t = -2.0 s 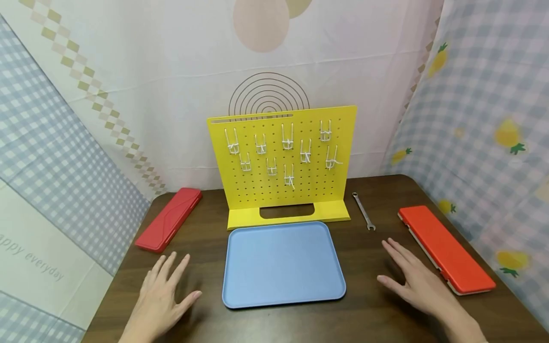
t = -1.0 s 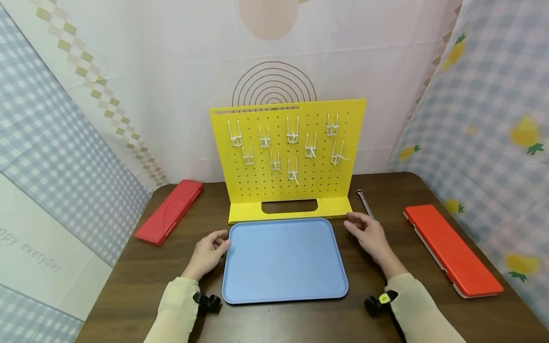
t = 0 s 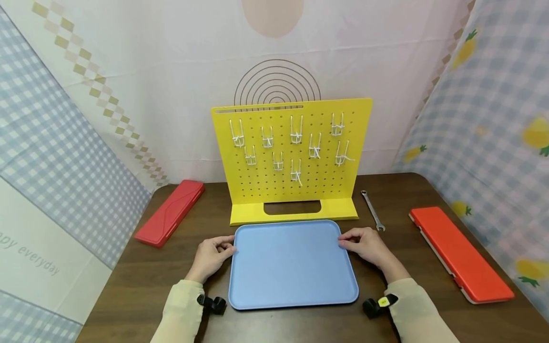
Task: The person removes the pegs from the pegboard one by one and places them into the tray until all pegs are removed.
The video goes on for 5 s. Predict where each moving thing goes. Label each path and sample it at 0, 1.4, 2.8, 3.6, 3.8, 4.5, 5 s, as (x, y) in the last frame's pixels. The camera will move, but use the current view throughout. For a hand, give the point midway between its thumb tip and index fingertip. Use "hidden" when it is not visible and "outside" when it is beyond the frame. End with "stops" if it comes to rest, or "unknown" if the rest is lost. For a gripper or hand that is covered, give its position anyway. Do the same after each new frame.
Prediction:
white wire peg hook: (238, 137) (238, 137) (237, 135) (234, 134) (236, 141) (270, 203) (314, 231)
left hand: (238, 243) (229, 198) (243, 138) (240, 140) (241, 147) (271, 196) (319, 220)

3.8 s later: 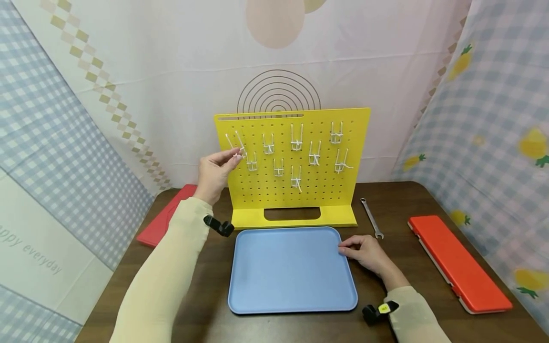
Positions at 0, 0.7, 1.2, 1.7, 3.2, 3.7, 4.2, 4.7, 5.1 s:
white wire peg hook: (238, 147) (270, 207) (313, 236) (324, 240) (329, 249) stops
left hand: (242, 152) (271, 200) (317, 225) (331, 229) (335, 241) (333, 241) (314, 214) (299, 189) (302, 186)

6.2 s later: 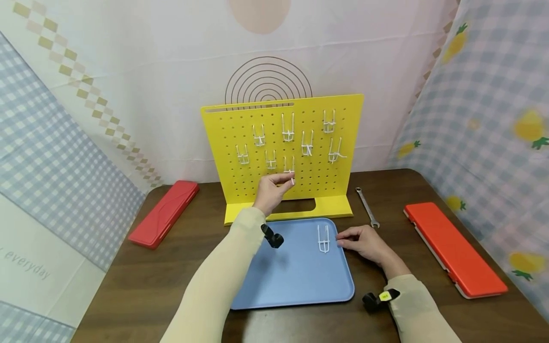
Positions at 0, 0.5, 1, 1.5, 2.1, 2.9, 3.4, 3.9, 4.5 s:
white wire peg hook: (290, 171) (303, 186) (304, 230) (302, 241) stops
left hand: (296, 178) (307, 190) (312, 220) (308, 229) (309, 233) (308, 234) (278, 214) (247, 179) (247, 157)

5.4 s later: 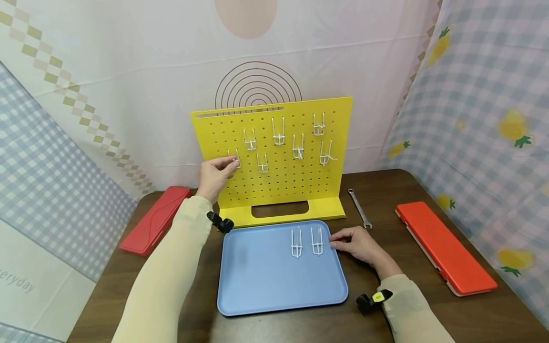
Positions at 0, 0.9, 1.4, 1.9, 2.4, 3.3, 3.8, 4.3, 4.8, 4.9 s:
white wire peg hook: (233, 160) (233, 159) (257, 205) (311, 265) (311, 276) stops
left hand: (240, 160) (239, 159) (257, 199) (316, 255) (318, 265) (319, 267) (319, 268) (294, 238) (281, 152) (284, 147)

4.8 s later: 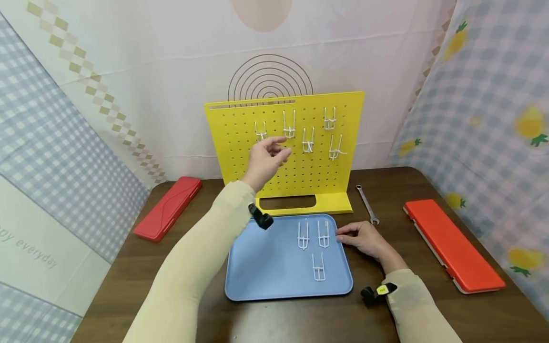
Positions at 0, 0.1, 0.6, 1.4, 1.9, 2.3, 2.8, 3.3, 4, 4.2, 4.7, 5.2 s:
white wire peg hook: (289, 127) (289, 127) (290, 126) (290, 124) (294, 167) (283, 227) (283, 241) stops
left hand: (291, 145) (294, 141) (298, 129) (297, 126) (299, 162) (290, 218) (288, 232) (288, 235) (286, 234) (286, 234) (284, 234) (302, 189)

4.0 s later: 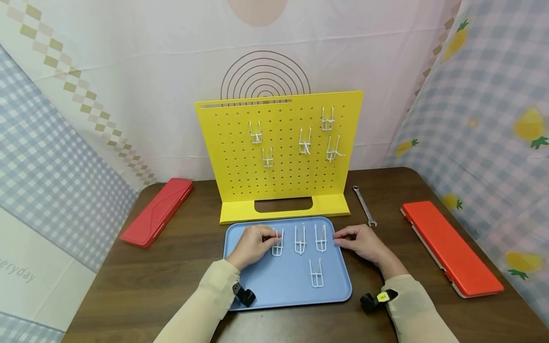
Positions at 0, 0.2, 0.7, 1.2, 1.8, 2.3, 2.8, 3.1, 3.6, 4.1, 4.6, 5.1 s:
white wire peg hook: (305, 143) (305, 143) (305, 143) (305, 143) (305, 143) (305, 143) (305, 143) (305, 143) (304, 154) (262, 213) (255, 243) (256, 247)
left hand: (282, 238) (282, 238) (280, 239) (300, 193) (307, 150) (314, 148) (312, 147) (313, 148) (310, 160) (262, 210) (259, 231) (263, 236)

